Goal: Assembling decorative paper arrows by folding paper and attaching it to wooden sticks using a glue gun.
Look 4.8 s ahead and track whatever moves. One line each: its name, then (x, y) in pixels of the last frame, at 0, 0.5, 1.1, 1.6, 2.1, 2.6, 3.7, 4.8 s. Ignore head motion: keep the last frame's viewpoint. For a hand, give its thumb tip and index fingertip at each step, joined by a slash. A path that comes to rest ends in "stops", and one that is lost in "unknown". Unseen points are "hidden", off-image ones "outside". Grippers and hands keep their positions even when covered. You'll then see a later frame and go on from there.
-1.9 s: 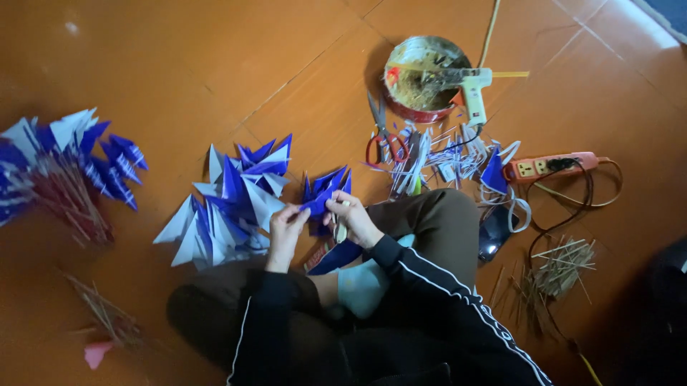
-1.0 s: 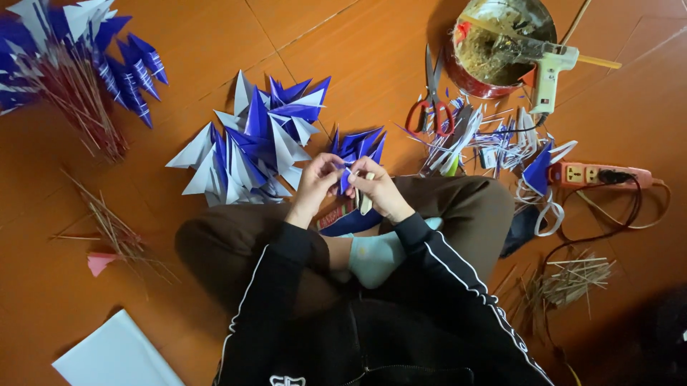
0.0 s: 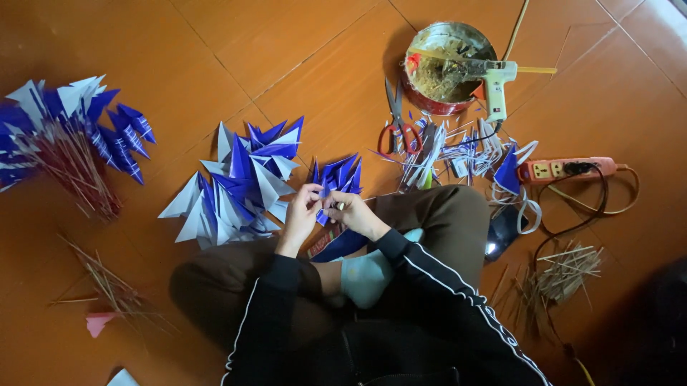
small white stapler: (337, 209) (345, 194) (335, 193) (334, 200) (357, 180) (348, 180) (334, 199) (344, 194)
blue folded paper cone: hidden hidden hidden hidden hidden (252, 160) (321, 198) (330, 200)
left hand: (320, 203)/(322, 188) (321, 198)/(324, 201) (312, 190)/(314, 193) (318, 193)/(321, 191) (311, 185)/(303, 176) (282, 179)/(275, 180) (322, 192)/(312, 184) (332, 210)/(326, 176)
right hand: (325, 214)/(325, 210) (327, 200)/(330, 179) (332, 196)/(335, 185) (326, 199)/(332, 201) (353, 169)/(353, 168) (346, 171)/(340, 174) (329, 207)/(328, 196) (324, 191)/(332, 195)

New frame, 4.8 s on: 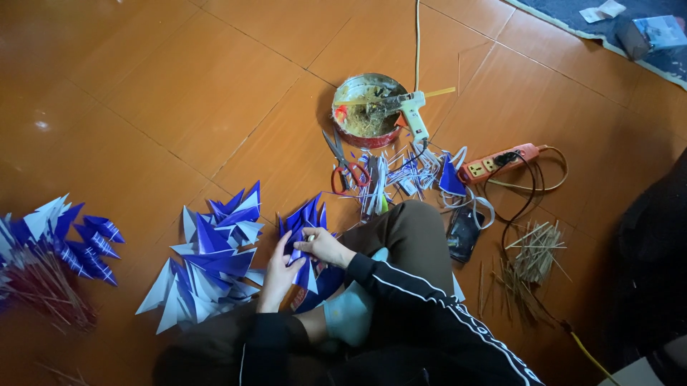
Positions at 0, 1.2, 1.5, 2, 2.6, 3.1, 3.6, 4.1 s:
small white stapler: (311, 242) (320, 258) (316, 256) (314, 264) (308, 254) (309, 241) (306, 250) (299, 237)
left hand: (304, 260)/(291, 230) (286, 250)/(284, 249) (281, 248)/(284, 252) (283, 251)/(288, 253) (289, 258)/(286, 245) (295, 257)/(294, 251) (290, 256)/(290, 257) (272, 245)/(274, 254)
right hand: (292, 245)/(300, 246) (302, 238)/(305, 236) (302, 234)/(305, 233) (294, 248)/(294, 242) (294, 267)/(292, 262) (293, 250)/(292, 235) (292, 255)/(284, 231) (297, 231)/(296, 228)

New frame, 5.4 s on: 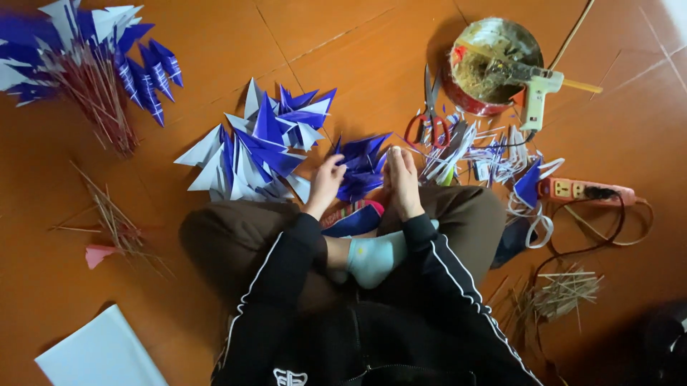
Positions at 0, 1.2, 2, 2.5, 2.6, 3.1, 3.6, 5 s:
small white stapler: (395, 159) (372, 193) (376, 194) (370, 195) (370, 195) (371, 199) (368, 182) (368, 187)
blue folded paper cone: hidden (353, 165) (359, 163) (357, 172) (357, 170) (352, 176) stops
right hand: (396, 147)/(390, 150) (361, 164)/(367, 162) (370, 165)/(375, 160) (366, 164)/(368, 161) (363, 169)/(364, 163) (358, 175)/(360, 169) (354, 183)/(357, 180) (382, 159)/(361, 167)

